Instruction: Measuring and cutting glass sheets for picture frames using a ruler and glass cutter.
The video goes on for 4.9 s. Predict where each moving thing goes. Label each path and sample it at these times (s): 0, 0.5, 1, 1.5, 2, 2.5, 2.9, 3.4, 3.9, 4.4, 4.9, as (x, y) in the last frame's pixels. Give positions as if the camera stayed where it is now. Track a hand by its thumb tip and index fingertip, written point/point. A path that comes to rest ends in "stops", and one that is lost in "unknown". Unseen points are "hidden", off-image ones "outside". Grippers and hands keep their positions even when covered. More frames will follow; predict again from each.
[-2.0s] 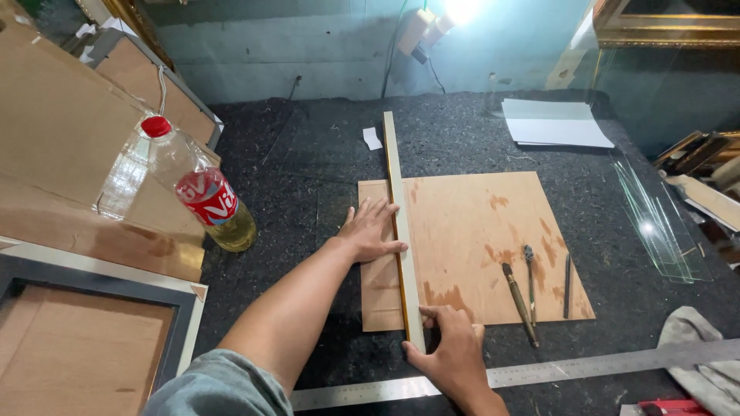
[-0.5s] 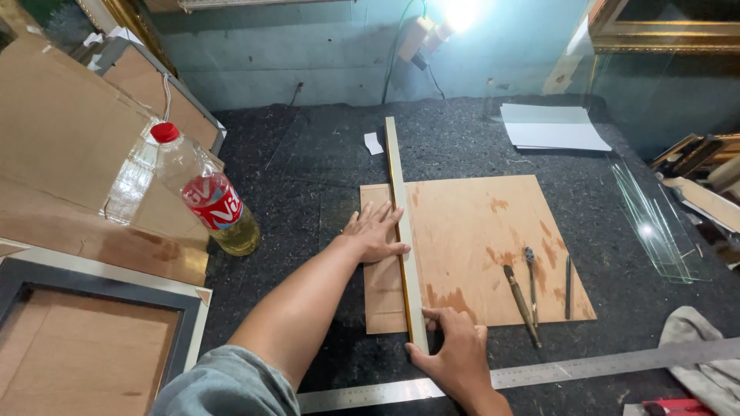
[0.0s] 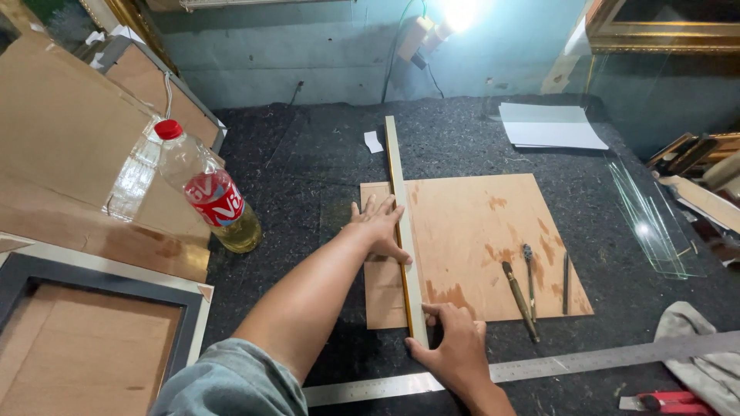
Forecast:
brass-handled glass cutter: (520, 300) (520, 300) (520, 300) (520, 300) (520, 300) (520, 300) (520, 300) (498, 284) (441, 306) (421, 214) (416, 221)
thin oil brush: (530, 280) (530, 280) (530, 278) (435, 283) (416, 198) (433, 289) (521, 272) (543, 268) stops
left hand: (411, 264)/(403, 205) (409, 271)/(403, 205) (412, 269)/(402, 209) (414, 267)/(401, 208) (407, 260)/(404, 206) (412, 270)/(403, 202) (414, 267)/(402, 208) (416, 266)/(403, 208) (411, 263)/(406, 208) (403, 237)/(403, 205) (402, 246)/(401, 205)
right hand: (409, 341)/(422, 311) (409, 342)/(420, 312) (529, 284)/(540, 286) (439, 297)/(445, 294) (416, 200)/(421, 200) (434, 301)/(442, 301) (522, 285)/(529, 280) (494, 287)/(495, 299) (431, 303)/(435, 299) (413, 217)/(425, 219) (407, 226)/(423, 230)

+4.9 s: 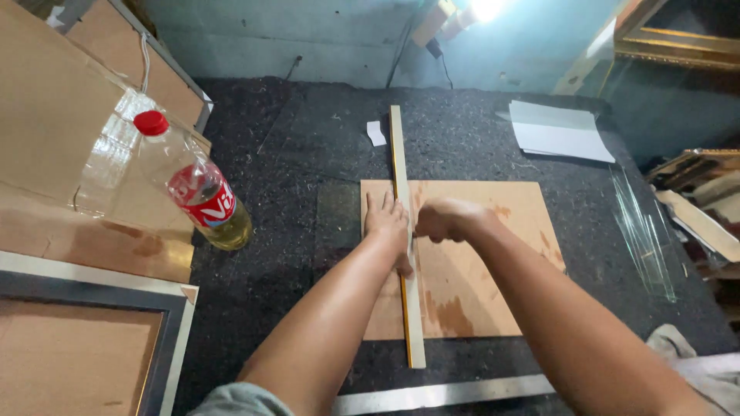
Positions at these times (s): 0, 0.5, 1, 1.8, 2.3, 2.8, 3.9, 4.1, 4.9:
brass-handled glass cutter: (422, 229) (447, 308) (422, 221) (438, 309) (438, 297) (421, 199) (416, 183) stops
left hand: (408, 259)/(409, 212) (416, 279)/(411, 212) (406, 250)/(412, 210) (411, 253)/(411, 209) (407, 259)/(410, 209) (403, 245)/(412, 206) (402, 253)/(410, 212) (412, 276)/(406, 213) (406, 254)/(409, 212)
right hand: (413, 233)/(428, 238) (452, 309)/(445, 305) (436, 235)/(434, 230) (435, 317)/(438, 308) (432, 300)/(438, 294) (420, 204)/(424, 203) (418, 181)/(428, 182) (418, 180)/(426, 179) (418, 180)/(426, 176)

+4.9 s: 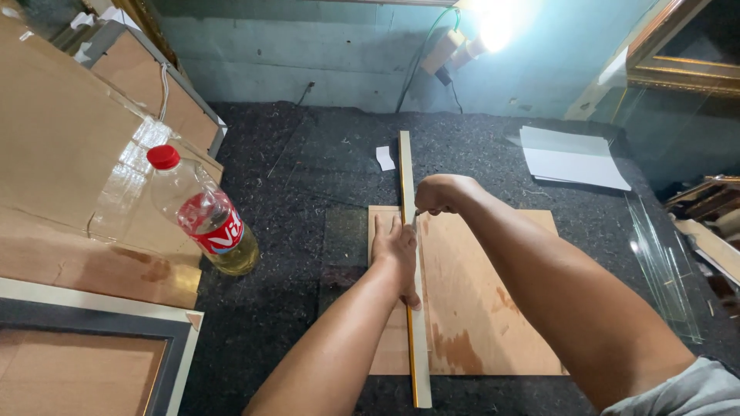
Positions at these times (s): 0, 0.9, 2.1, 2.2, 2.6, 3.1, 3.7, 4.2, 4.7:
long wooden straightedge with gold side: (414, 262) (415, 262) (418, 260) (418, 259) (425, 256) (476, 243) stops
brass-handled glass cutter: (422, 209) (423, 208) (468, 386) (460, 375) (457, 359) (533, 352) (548, 369) stops
left hand: (412, 284)/(416, 240) (412, 292)/(417, 240) (419, 283)/(417, 240) (420, 310)/(420, 237) (433, 292)/(408, 274) (323, 331)/(300, 314) (328, 328)/(315, 318) (329, 329)/(333, 321) (311, 323)/(325, 316)
right hand: (426, 206)/(434, 203) (427, 204)/(434, 201) (458, 392)/(466, 391) (433, 391)/(456, 381) (437, 378)/(455, 383) (505, 361)/(546, 359) (433, 346)/(438, 332) (423, 351)/(437, 348) (455, 342)/(455, 357)

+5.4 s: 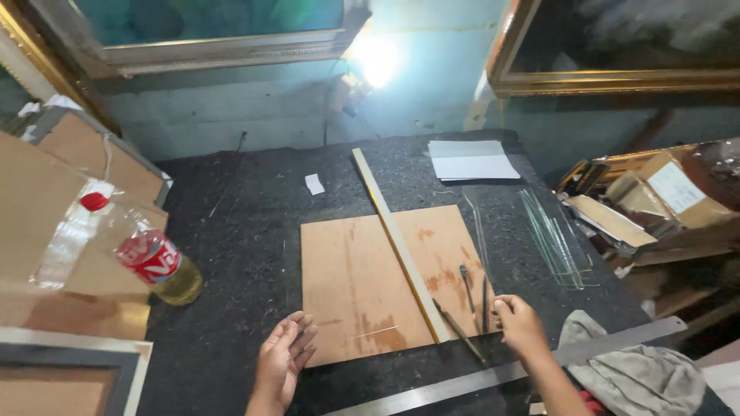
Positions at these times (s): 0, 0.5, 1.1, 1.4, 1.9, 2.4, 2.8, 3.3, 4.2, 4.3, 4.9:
long wooden straightedge with gold side: (398, 244) (398, 244) (398, 244) (398, 244) (393, 233) (397, 237) (398, 232) (414, 226) (418, 226) (416, 225) (349, 251)
clear glass sheet: (335, 283) (413, 267) (439, 287) (370, 297) (287, 287) (287, 272) (298, 265) (306, 264) (315, 272) (320, 274) (314, 277)
narrow glass strip: (480, 245) (573, 238) (574, 235) hidden hidden hidden hidden hidden hidden hidden hidden
left hand: (293, 323)/(301, 314) (409, 291)/(415, 286) (387, 291)/(396, 288) (302, 307)/(332, 300) (250, 326)/(249, 304) (242, 309)/(243, 289) (240, 314)/(237, 294) (244, 311)/(241, 291) (261, 299)/(261, 283) (260, 299)/(262, 284) (329, 293)/(321, 270)
right hand: (499, 303)/(492, 304) (593, 283)/(584, 288) (506, 284)/(485, 280) (422, 310)/(421, 298) (408, 325)/(412, 307) (422, 322)/(435, 293) (424, 301)/(443, 274) (459, 298)/(466, 280) (424, 306)/(433, 290) (419, 319)/(427, 293) (361, 344)/(371, 305)

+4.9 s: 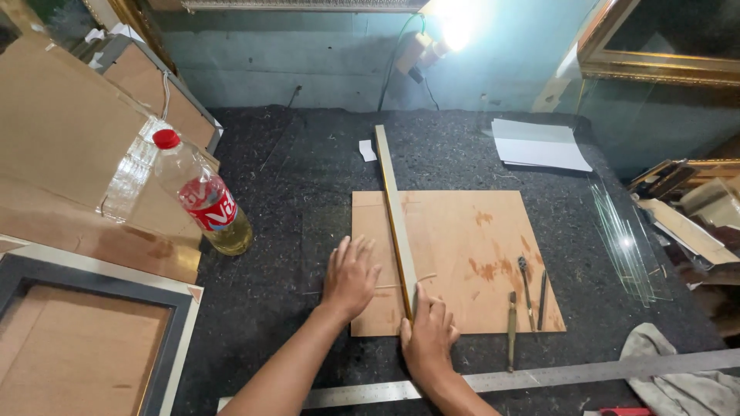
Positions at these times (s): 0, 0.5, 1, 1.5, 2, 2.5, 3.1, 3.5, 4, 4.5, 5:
long wooden straightedge with gold side: (397, 226) (393, 234) (389, 238) stops
brass-handled glass cutter: (511, 330) (511, 330) (511, 330) (511, 330) (511, 330) (511, 330) (501, 315) (418, 289) (401, 209) (411, 306) (406, 265)
left hand: (378, 267)/(372, 242) (402, 269)/(393, 231) (393, 276)/(388, 232) (391, 276)/(385, 232) (393, 275)/(385, 232) (394, 277)/(386, 232) (396, 291)/(388, 231) (393, 287)/(387, 235) (394, 286)/(387, 233) (395, 288)/(388, 236) (392, 281)/(388, 235)
right hand: (405, 323)/(419, 286) (397, 337)/(412, 294) (385, 343)/(403, 304) (382, 338)/(400, 300) (382, 338)/(400, 302) (381, 341)/(401, 301) (496, 322)/(502, 329) (409, 290)/(415, 283) (395, 209)/(402, 204) (429, 308)/(431, 304) (402, 266)/(405, 261)

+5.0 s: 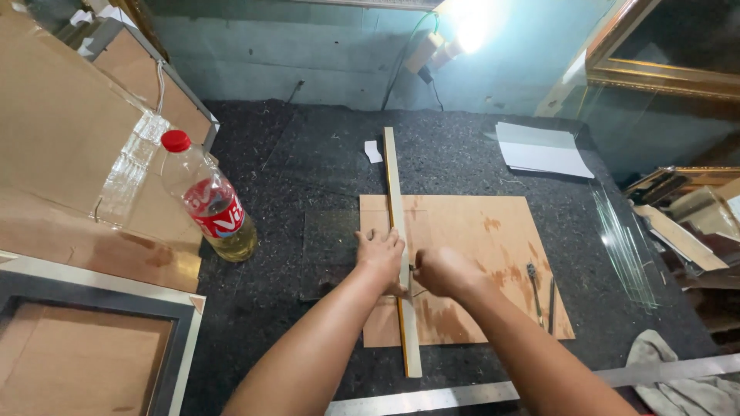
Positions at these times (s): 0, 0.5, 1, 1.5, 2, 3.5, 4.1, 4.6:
long wooden straightedge with gold side: (401, 247) (401, 247) (402, 248) (402, 249) (404, 239) (471, 238) stops
brass-handled glass cutter: (417, 272) (409, 212) (409, 209) (422, 303) (439, 314) (497, 314) (497, 314) hidden
clear glass sheet: (363, 253) (363, 253) (363, 253) (363, 253) (363, 253) (398, 256) (504, 276) (508, 265)
short glass offcut strip: hidden hidden hidden hidden hidden (496, 264) (687, 259) (686, 252)
left hand: (408, 290)/(401, 242) (411, 296)/(399, 241) (413, 298)/(400, 242) (408, 292)/(403, 242) (399, 278)/(375, 240) (337, 283)/(344, 274) (474, 290)/(473, 283) (482, 286)/(483, 280)
right hand: (415, 274)/(417, 267) (425, 219)/(420, 212) (419, 215)/(418, 207) (415, 307)/(421, 305) (417, 335)/(438, 327) (512, 302)/(505, 301) (699, 294)/(689, 286) (710, 286)/(682, 284)

